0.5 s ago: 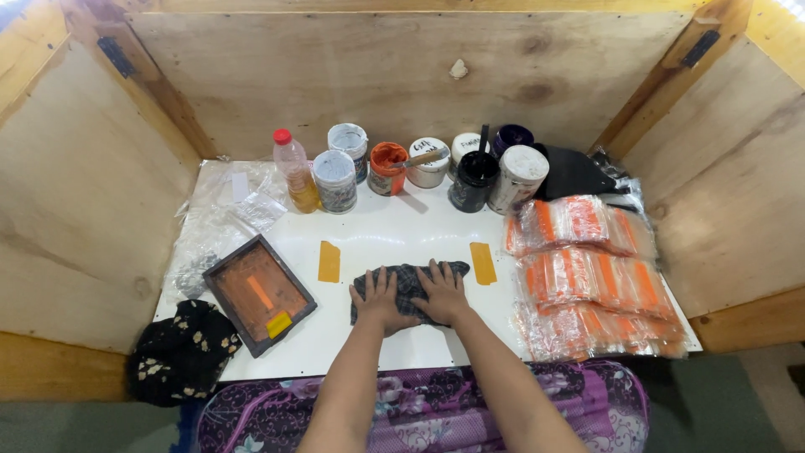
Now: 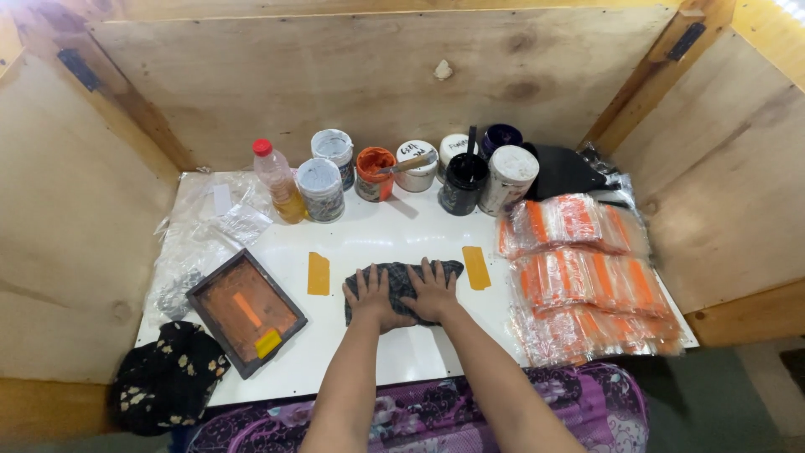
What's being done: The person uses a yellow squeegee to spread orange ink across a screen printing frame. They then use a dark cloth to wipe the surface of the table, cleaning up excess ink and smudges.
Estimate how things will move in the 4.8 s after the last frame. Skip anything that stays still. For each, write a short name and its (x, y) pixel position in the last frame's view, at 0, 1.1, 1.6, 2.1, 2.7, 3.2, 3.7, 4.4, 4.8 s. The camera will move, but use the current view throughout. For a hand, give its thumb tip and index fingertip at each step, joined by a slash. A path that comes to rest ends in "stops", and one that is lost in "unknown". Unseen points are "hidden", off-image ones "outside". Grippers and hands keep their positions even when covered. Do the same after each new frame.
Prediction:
dark checked cloth: (401, 291) (401, 256) (402, 257) (406, 260) (404, 280) (405, 282) (408, 288) stops
left hand: (415, 321)/(385, 272) (418, 280)/(385, 239) unknown
right hand: (401, 297)/(408, 268) (398, 260)/(407, 234) (400, 261)/(409, 235) (405, 262)/(413, 238) (406, 282)/(414, 258) (409, 287)/(416, 259) stops

